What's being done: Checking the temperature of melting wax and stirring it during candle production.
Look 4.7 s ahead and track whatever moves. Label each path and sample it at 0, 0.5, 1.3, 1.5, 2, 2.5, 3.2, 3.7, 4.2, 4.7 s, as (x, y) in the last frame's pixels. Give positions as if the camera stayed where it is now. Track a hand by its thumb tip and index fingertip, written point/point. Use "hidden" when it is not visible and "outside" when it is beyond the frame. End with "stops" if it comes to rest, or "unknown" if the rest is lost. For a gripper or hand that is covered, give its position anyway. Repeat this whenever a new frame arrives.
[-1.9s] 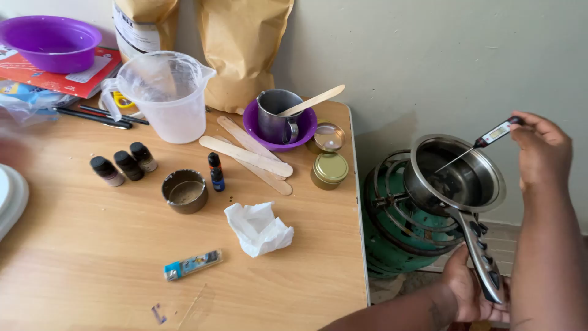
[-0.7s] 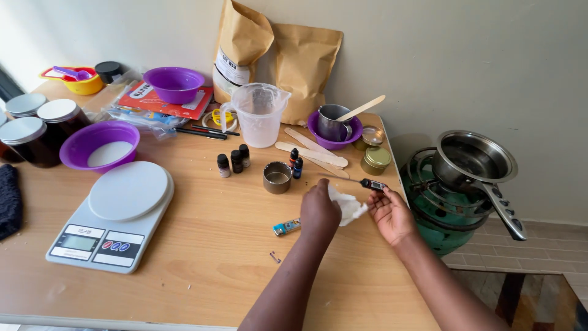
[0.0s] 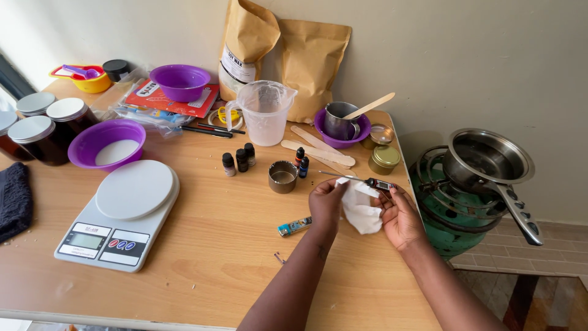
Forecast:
digital probe thermometer: (372, 183) (371, 182) (356, 187) (357, 188) (358, 188) (360, 188) stops
crumpled white tissue: (361, 206) (348, 192) (348, 197) (339, 190) (342, 179) (335, 175) (307, 165) (339, 174) (340, 173) (327, 167)
left hand: (350, 183)/(347, 181) (328, 173)/(324, 177) (338, 175)/(335, 167) (322, 173)/(326, 173) (311, 172)/(328, 169) (323, 165)/(319, 161) (290, 160)/(286, 157) (315, 166)/(327, 167) (332, 170)/(329, 167) (313, 164)/(310, 162)
right hand: (391, 189)/(390, 187) (386, 194)/(386, 189) (371, 200)/(371, 189) (372, 202)/(371, 190) (376, 197)/(372, 187) (374, 197)/(372, 188) (378, 197)/(376, 186) (377, 196)/(376, 187) (378, 194)/(374, 187) (381, 192)/(376, 186)

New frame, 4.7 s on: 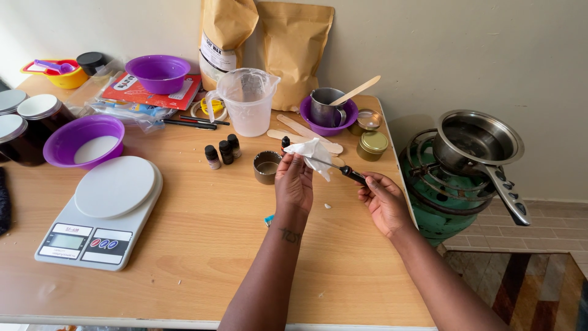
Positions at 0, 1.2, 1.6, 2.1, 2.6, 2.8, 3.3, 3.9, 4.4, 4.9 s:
digital probe thermometer: (350, 173) (534, 127) (577, 124) (544, 109) (527, 121) (531, 119) (519, 110) (514, 112) (512, 113) (508, 115)
crumpled white tissue: (313, 155) (296, 165) stops
left hand: (298, 153)/(296, 151) (417, 167)/(413, 157) (448, 198)/(497, 203) (459, 189)/(528, 186) (458, 185)/(525, 184) (460, 183)/(530, 184) (462, 182)/(532, 182) stops
right hand: (369, 179)/(364, 173) (566, 131)/(573, 131) outside (571, 101)/(579, 97) (550, 114)/(559, 110) (554, 112)/(564, 107) (538, 100)/(551, 91) (530, 104)/(542, 93) (528, 103)/(540, 93) (526, 104)/(534, 93)

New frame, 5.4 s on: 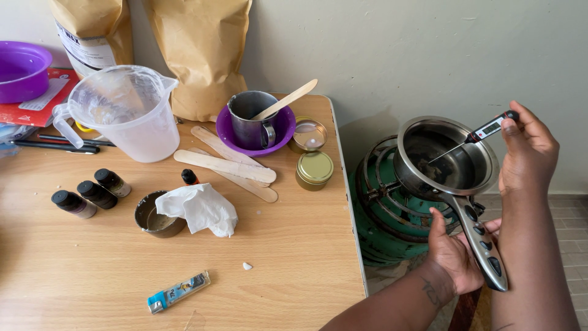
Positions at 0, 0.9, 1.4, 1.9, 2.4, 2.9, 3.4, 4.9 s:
digital probe thermometer: (481, 132) (480, 118) (454, 127) (420, 133) (396, 143) (402, 144) stops
left hand: (428, 210)/(506, 221) (430, 163)/(434, 167) (463, 136)/(455, 115) (428, 137)/(415, 123) (392, 147)/(379, 134) (390, 143)/(388, 133) (390, 141)/(384, 129) (391, 141)/(384, 129)
right hand: (504, 121)/(515, 103) (501, 105)/(509, 86) (464, 124)/(456, 106) (507, 163)/(503, 137) (486, 228)/(455, 217) (483, 225)/(447, 214) (490, 227)/(454, 215) (461, 238)/(475, 208)

